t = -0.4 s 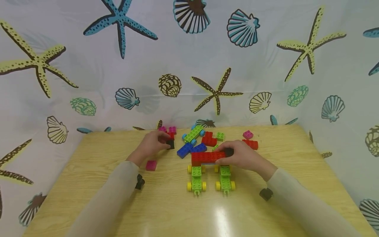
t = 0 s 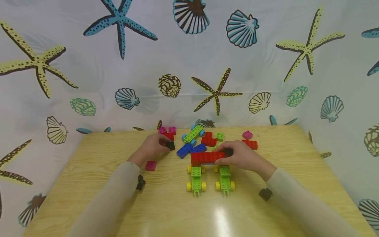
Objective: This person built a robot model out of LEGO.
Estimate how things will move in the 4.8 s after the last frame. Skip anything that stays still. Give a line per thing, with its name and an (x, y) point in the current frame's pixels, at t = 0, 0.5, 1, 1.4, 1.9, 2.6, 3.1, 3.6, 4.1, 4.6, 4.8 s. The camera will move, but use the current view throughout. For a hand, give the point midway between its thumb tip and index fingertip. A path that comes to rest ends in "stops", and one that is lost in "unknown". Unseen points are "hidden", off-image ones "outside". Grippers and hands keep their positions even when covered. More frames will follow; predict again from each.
black square brick: (171, 145) (174, 144) (185, 151) (191, 154) (191, 154) (191, 155) (190, 155) (191, 156) (188, 156) stops
left hand: (163, 143) (166, 141) (175, 148) (181, 150) (181, 151) (181, 153) (185, 152) (185, 153) stops
right hand: (202, 153) (202, 154) (202, 154) (202, 154) (202, 154) (202, 153) (206, 152) (206, 152) (213, 149) stops

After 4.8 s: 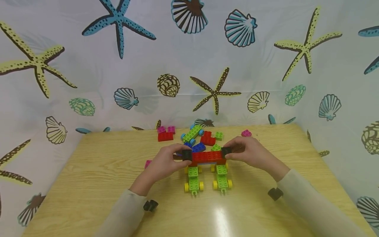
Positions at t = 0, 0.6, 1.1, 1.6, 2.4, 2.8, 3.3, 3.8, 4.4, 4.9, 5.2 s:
LEGO robot model with red beam and two green wheeled bases: (208, 169) (205, 171) (204, 172) (202, 174) (203, 177) (203, 177) (206, 178) (220, 178) (232, 181) stops
black square brick: (187, 155) (184, 156) (183, 158) (181, 160) (182, 161) (183, 162) (186, 163) (197, 164) (211, 166) stops
left hand: (182, 153) (179, 154) (178, 156) (177, 157) (178, 160) (178, 161) (181, 161) (195, 156) (203, 141) (204, 148) (205, 147)
right hand: (212, 149) (210, 150) (209, 151) (208, 149) (213, 147) (213, 147) (213, 146) (215, 158) (226, 162) stops

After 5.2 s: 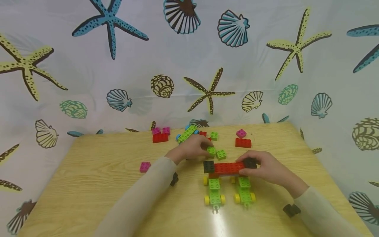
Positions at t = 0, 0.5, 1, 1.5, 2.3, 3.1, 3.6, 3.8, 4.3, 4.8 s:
LEGO robot model with red beam and two green wheeled bases: (229, 181) (227, 182) (222, 182) (221, 183) (221, 183) (214, 182) (208, 181) (205, 181) stops
black square brick: (208, 167) (207, 167) (202, 165) (201, 165) (202, 165) (195, 166) (189, 165) (187, 165) stops
lime green square brick: (211, 151) (213, 149) (216, 161) (216, 166) (216, 167) (208, 166) (202, 165) (199, 165) stops
left hand: (201, 148) (201, 147) (203, 157) (204, 163) (203, 164) (196, 164) (192, 163) (189, 163) stops
right hand: (223, 161) (222, 162) (216, 163) (215, 163) (215, 163) (208, 163) (209, 157) (210, 152) (209, 146) (207, 149)

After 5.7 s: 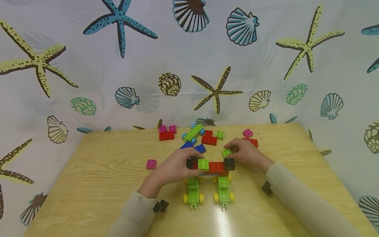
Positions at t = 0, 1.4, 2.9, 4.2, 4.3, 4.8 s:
black square brick: (190, 163) (191, 163) (187, 166) (185, 168) stops
lime green square brick: (227, 153) (214, 161) (214, 164) (212, 167) (212, 167) (209, 167)
left hand: (193, 162) (195, 162) (185, 163) (182, 165) (183, 166) (180, 166)
right hand: (212, 149) (199, 157) (203, 160) stops

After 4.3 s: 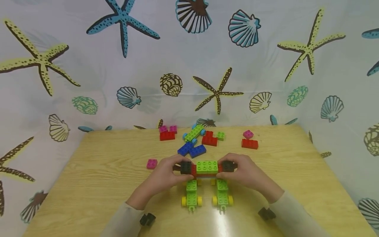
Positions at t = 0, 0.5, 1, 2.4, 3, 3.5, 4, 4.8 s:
LEGO robot model with red beam and two green wheeled bases: (207, 182) (205, 183) (175, 180) (158, 173) stops
black square brick: (186, 168) (184, 168) (154, 165) (135, 159) stops
lime green square brick: (202, 167) (200, 168) (170, 165) (152, 158) (152, 158) (152, 160) (151, 163) (151, 163)
lime green square brick: (213, 167) (210, 167) (180, 164) (162, 158) (163, 157) (162, 159) (162, 161) (161, 162)
blue rectangular brick: (197, 151) (197, 151) (197, 151) (200, 146) (179, 140) (158, 148) (153, 154) (153, 155)
left hand: (183, 165) (180, 166) (156, 164) (140, 158) stops
right hand: (204, 164) (204, 161) (197, 143) (193, 144) (176, 138) (158, 145) (154, 150) (150, 151)

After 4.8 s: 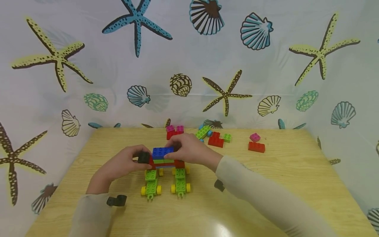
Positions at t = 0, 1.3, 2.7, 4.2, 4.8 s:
black square brick: (144, 158) (141, 158) (136, 157) stops
blue rectangular brick: (163, 153) (161, 154) (155, 152) stops
blue rectangular brick: (192, 150) (192, 150) (198, 153) (199, 151) (188, 138)
right hand: (158, 150) (168, 139) (191, 146) (192, 148) (184, 137)

